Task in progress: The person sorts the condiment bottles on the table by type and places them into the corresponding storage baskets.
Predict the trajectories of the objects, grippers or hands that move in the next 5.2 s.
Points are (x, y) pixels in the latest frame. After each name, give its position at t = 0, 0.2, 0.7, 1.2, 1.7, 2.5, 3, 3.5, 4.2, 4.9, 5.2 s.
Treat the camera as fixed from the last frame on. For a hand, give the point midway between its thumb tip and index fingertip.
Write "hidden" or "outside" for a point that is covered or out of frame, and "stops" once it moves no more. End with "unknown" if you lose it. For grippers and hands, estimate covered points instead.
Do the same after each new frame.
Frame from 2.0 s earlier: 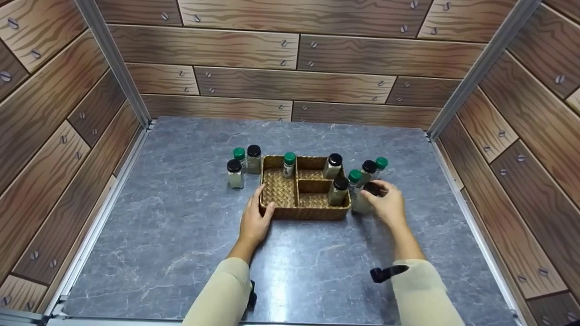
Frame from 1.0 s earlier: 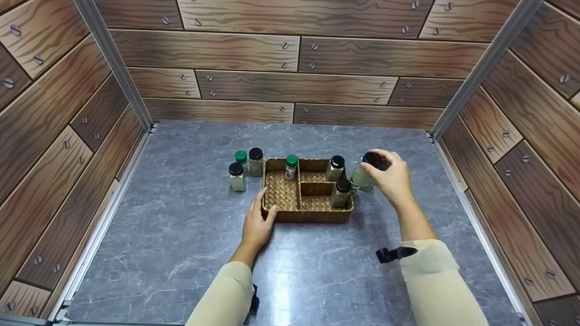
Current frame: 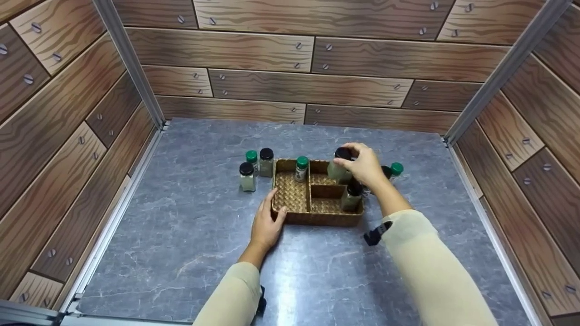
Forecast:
right hand: (345, 159) (342, 160) (341, 159) (339, 163) (338, 166) (335, 166) (341, 164) (364, 167) (396, 169) stops

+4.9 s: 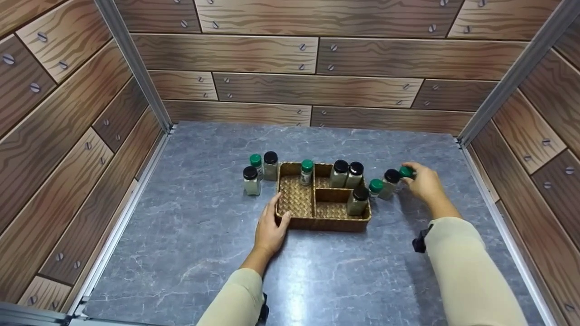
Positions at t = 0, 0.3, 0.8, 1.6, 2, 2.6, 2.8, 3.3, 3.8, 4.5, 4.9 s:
green-capped spice bottle: (404, 176) (404, 177) (405, 180) (414, 182) (413, 176) (385, 174) (372, 175) (334, 182) (310, 179) (306, 181) (307, 183)
right hand: (407, 176) (409, 175) (412, 178) (421, 177) (421, 170) (392, 168) (379, 170) (342, 176) (316, 175) (313, 176) (313, 179)

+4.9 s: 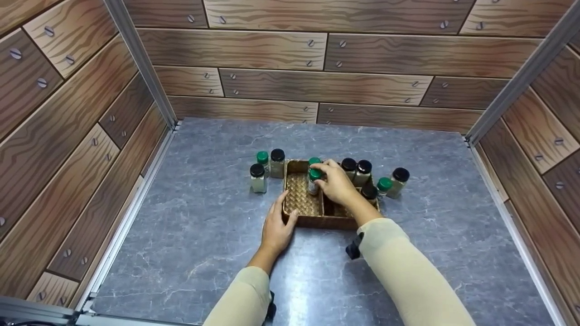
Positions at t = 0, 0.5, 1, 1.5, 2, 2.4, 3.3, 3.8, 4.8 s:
right hand: (320, 177) (319, 178) (319, 178) (320, 175) (324, 178) (330, 187) (394, 176) (405, 174) (401, 176)

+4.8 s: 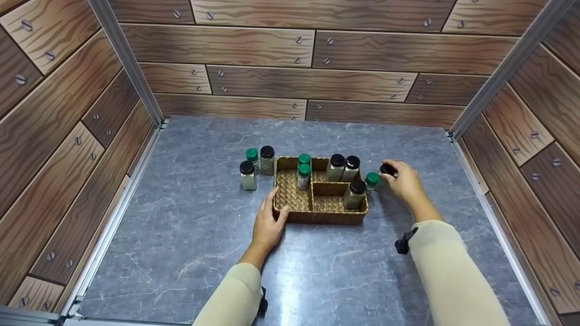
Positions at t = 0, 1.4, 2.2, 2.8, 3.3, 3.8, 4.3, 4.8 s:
black-capped glass spice jar: (384, 176) (394, 177) (356, 186) (340, 189) (340, 190) stops
right hand: (388, 171) (398, 170) (360, 180) (341, 185) (343, 186) (343, 189) stops

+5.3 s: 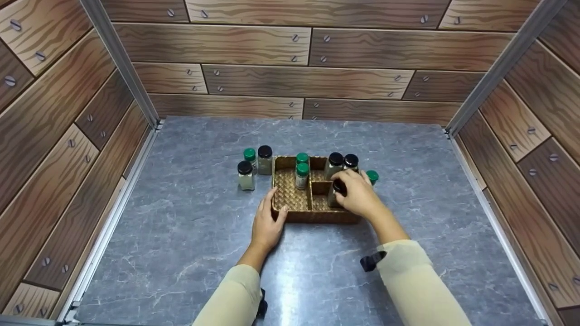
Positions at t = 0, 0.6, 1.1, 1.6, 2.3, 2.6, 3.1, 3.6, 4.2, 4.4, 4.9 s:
right hand: (342, 191) (345, 183) (365, 178) (376, 179) (376, 179) (376, 179) (376, 180) (376, 180) (378, 181) (380, 183) (387, 180)

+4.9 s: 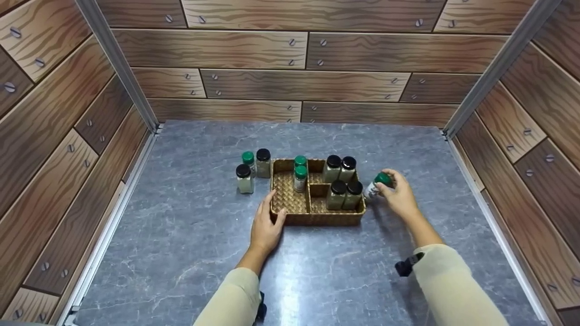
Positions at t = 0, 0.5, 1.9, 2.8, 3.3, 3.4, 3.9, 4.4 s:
green-capped spice bottle: (377, 186) (380, 185) (370, 176) (331, 177) (306, 183) (304, 184) (301, 188) (300, 192)
right hand: (385, 182) (386, 179) (373, 169) (337, 169) (314, 176) (311, 178) (306, 182) (304, 186)

